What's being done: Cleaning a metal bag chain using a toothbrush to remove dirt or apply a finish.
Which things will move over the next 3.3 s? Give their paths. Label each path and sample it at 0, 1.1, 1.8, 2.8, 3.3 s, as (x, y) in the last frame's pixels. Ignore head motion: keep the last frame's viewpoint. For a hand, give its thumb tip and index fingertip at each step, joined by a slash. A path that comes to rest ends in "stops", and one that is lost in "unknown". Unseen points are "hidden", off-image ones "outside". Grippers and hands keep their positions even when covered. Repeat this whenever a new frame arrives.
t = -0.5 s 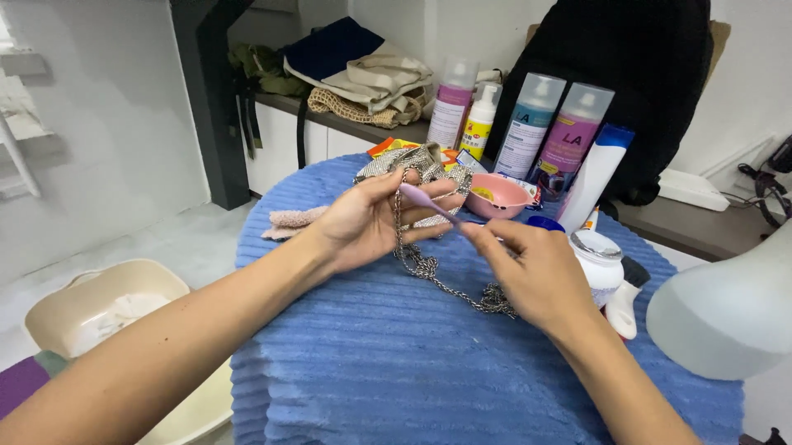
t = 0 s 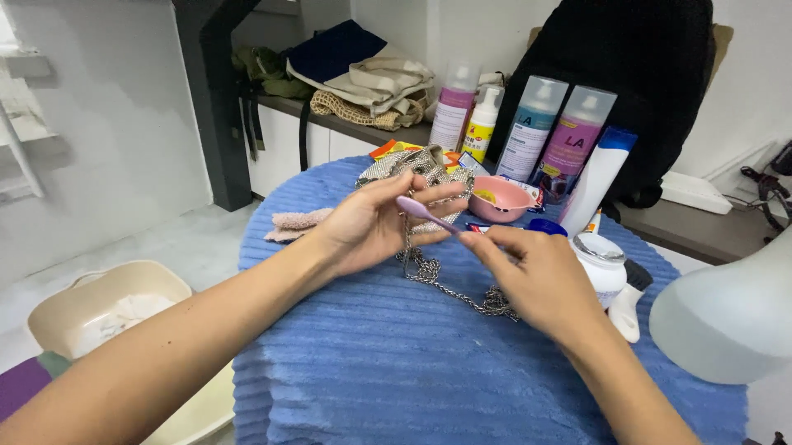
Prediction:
purple toothbrush: (455, 231) (459, 216) (525, 192) (469, 228) (469, 237)
metal bag chain: (423, 267) (424, 254) (442, 272) (430, 266) (430, 267)
left hand: (413, 166)/(428, 181) (436, 200)/(449, 211) (463, 231)/(480, 249) (426, 182)/(451, 192) (425, 184)/(440, 197)
right hand: (463, 236)/(476, 269) (426, 265)/(426, 256) (468, 227)/(465, 222) (476, 236)/(477, 258) (472, 240)/(497, 279)

